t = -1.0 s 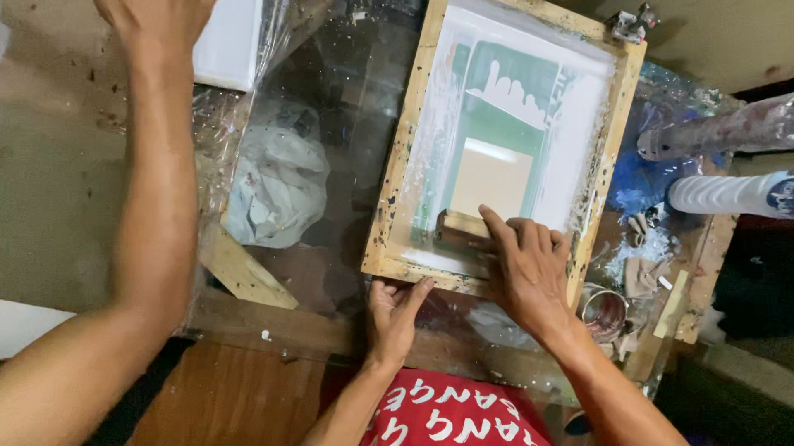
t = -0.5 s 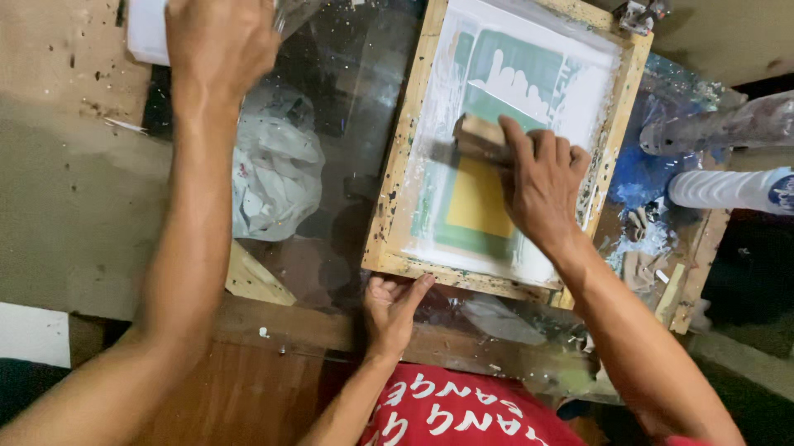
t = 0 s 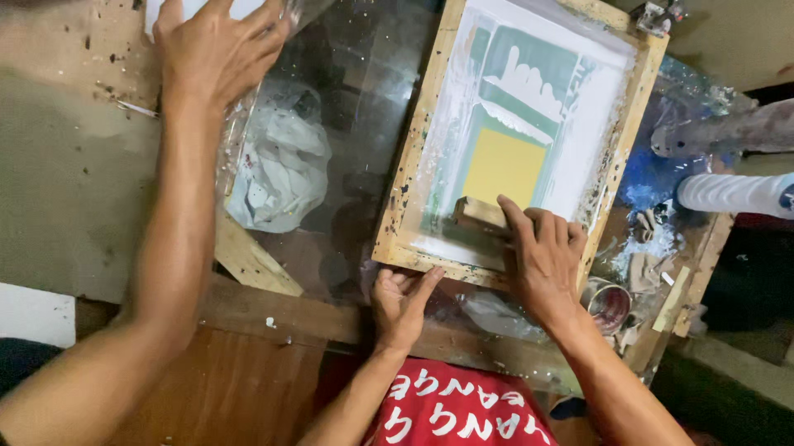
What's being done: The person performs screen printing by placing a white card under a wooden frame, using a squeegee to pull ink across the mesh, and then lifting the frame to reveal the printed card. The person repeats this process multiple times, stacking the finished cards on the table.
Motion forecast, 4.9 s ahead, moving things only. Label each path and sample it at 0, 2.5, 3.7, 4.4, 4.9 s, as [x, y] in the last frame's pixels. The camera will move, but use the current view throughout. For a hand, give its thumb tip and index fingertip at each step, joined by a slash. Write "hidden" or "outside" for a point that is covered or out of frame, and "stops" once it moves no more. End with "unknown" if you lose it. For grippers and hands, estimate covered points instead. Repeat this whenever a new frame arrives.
wooden screen printing frame: [521, 139] [635, 65] [637, 74] [595, 112] [566, 137]
wooden squeegee: [502, 221] outside outside [707, 185] [595, 226]
white printed card: hidden hidden hidden [211, 190] [198, 209]
left hand: [447, 278]/[421, 269] [402, 105]/[374, 109] [479, 149]/[475, 147] [103, 215]/[92, 209] [132, 252]/[134, 237]
right hand: [509, 251]/[508, 204] outside outside unknown

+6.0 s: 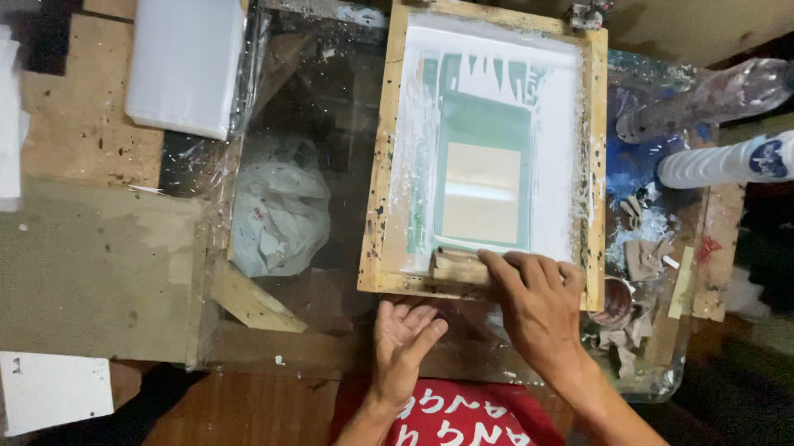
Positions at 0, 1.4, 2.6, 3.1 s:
wooden squeegee: [481, 269] [476, 126] [475, 230] [476, 159]
left hand: [441, 332]/[405, 327] [429, 306]/[419, 310] [434, 296]/[418, 306] [436, 299]/[423, 308]
right hand: [505, 280]/[487, 256] [496, 151]/[481, 115] [488, 254]/[475, 209] [495, 189]/[476, 147]

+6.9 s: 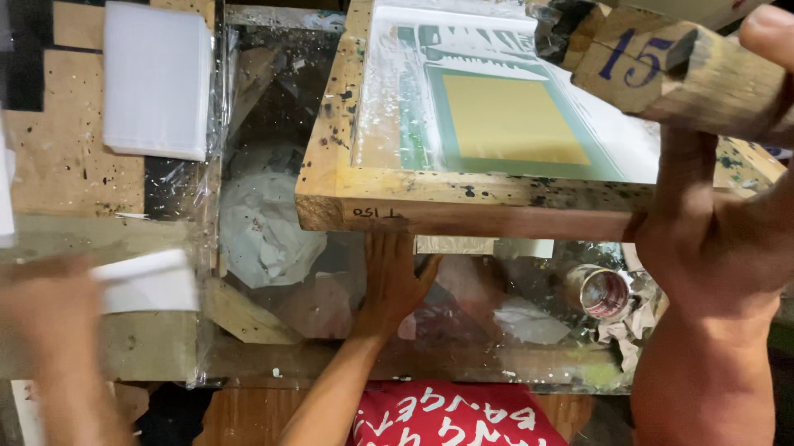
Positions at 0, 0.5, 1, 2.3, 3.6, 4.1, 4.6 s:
wooden screen printing frame: [515, 118] [487, 146] [465, 158] [458, 160] stops
wooden squeegee: [682, 74] [545, 224] [456, 61] [455, 109] [459, 242] [457, 243] [451, 148]
left hand: [201, 258]/[204, 245] [442, 359]/[393, 315] [424, 341]/[401, 323] [418, 324]/[392, 327] [418, 306]/[411, 314] [418, 308]/[410, 308] [420, 313]/[415, 323]
right hand: [691, 85]/[753, 37] [576, 273]/[586, 214] [476, 80]/[462, 59] [471, 139]/[455, 99] [477, 266]/[459, 228] [472, 274]/[453, 229] [467, 175]/[448, 134]

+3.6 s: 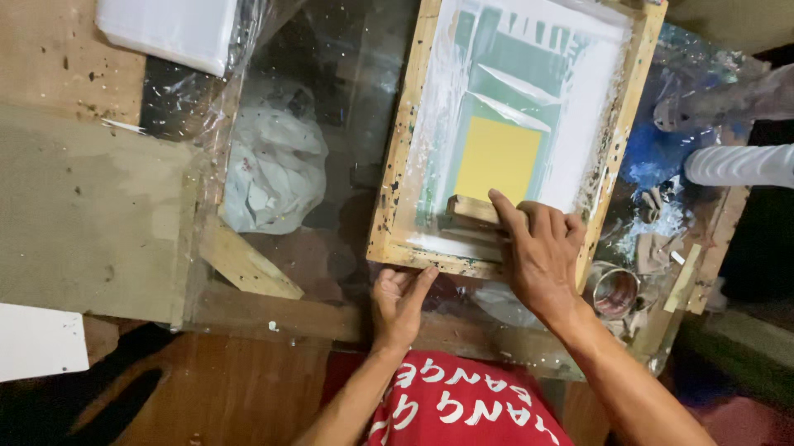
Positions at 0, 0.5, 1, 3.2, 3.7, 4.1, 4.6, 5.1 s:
wooden screen printing frame: [515, 130] [515, 130] [519, 129] [613, 68] [587, 90] [571, 103] [523, 133] [521, 131]
wooden squeegee: [496, 214] [497, 215] [517, 110] outside [717, 155] [652, 196] [580, 72] [540, 6]
white printed card: hidden hidden hidden hidden [227, 183] [138, 224] stops
left hand: [440, 273]/[428, 280] [439, 275]/[427, 274] [441, 281]/[433, 290] [457, 144]/[452, 159] [115, 220]/[109, 218] [234, 290]/[180, 278] [435, 305]/[403, 301] [437, 303]/[416, 284]
right hand: [508, 243]/[502, 199] [503, 250]/[501, 200] [523, 144]/[521, 93] outside unknown

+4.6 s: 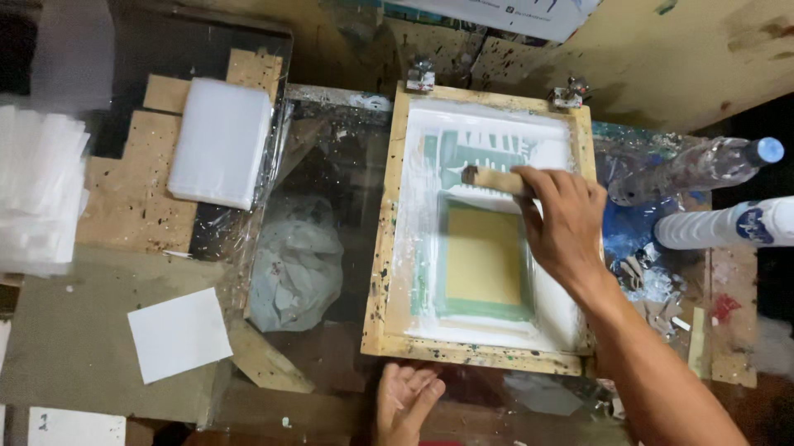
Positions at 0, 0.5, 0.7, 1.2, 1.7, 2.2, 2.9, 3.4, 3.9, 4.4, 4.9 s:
wooden screen printing frame: [486, 227] [483, 226] [483, 220] [479, 225] [479, 222] [477, 223] [480, 226] [477, 231] [482, 226] [488, 228] [521, 134]
wooden squeegee: [509, 182] [478, 137] [473, 227] [475, 327] [475, 193] [466, 292] [475, 288] [475, 257] [476, 239] [497, 251] [587, 203]
left hand: [437, 389]/[408, 388] [436, 386]/[418, 370] [435, 384]/[415, 384] [439, 380]/[409, 385] [431, 366]/[421, 364] [429, 360]/[419, 364] [436, 359]/[429, 364] [436, 357]/[428, 359] [438, 360]/[431, 359] [442, 383]/[418, 382] [450, 216]/[437, 215]
right hand: [527, 203]/[517, 180] [495, 159]/[482, 139] [491, 237]/[478, 223] [476, 351]/[479, 315] [491, 208]/[478, 188] [488, 306]/[464, 276] [487, 311]/[473, 271] [487, 289]/[474, 245] [491, 264]/[474, 227] [515, 267]/[510, 241] [702, 175]/[702, 122]

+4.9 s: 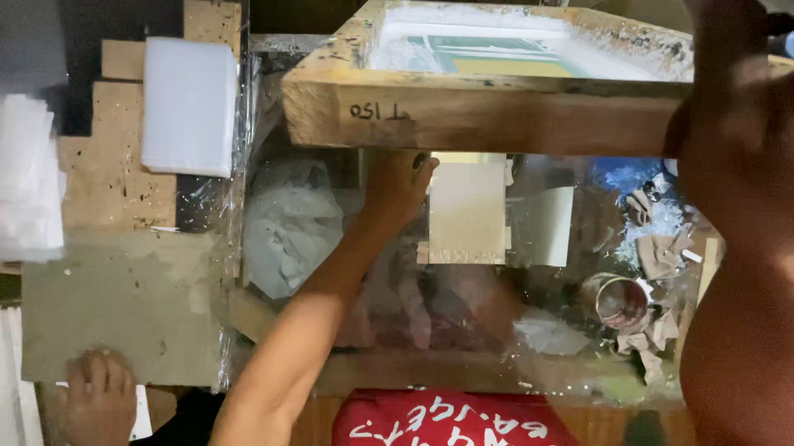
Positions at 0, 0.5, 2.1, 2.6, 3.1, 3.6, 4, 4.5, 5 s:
wooden screen printing frame: [509, 68] [514, 83] hidden [473, 169] [474, 179] [474, 171] [474, 171] [471, 174] [470, 178]
wooden squeegee: [577, 135] outside hidden [488, 170] [461, 75] [470, 273] [467, 250] [463, 200] [464, 236]
left hand: [437, 169]/[424, 169] [425, 158]/[422, 176] [186, 353]/[145, 364] [441, 328]/[416, 319] [443, 334]/[419, 332] [439, 328]/[415, 337] [440, 325]/[421, 331] [435, 317]/[426, 325] [438, 315]/[427, 321]
right hand: [713, 88]/[715, 21] outside unknown

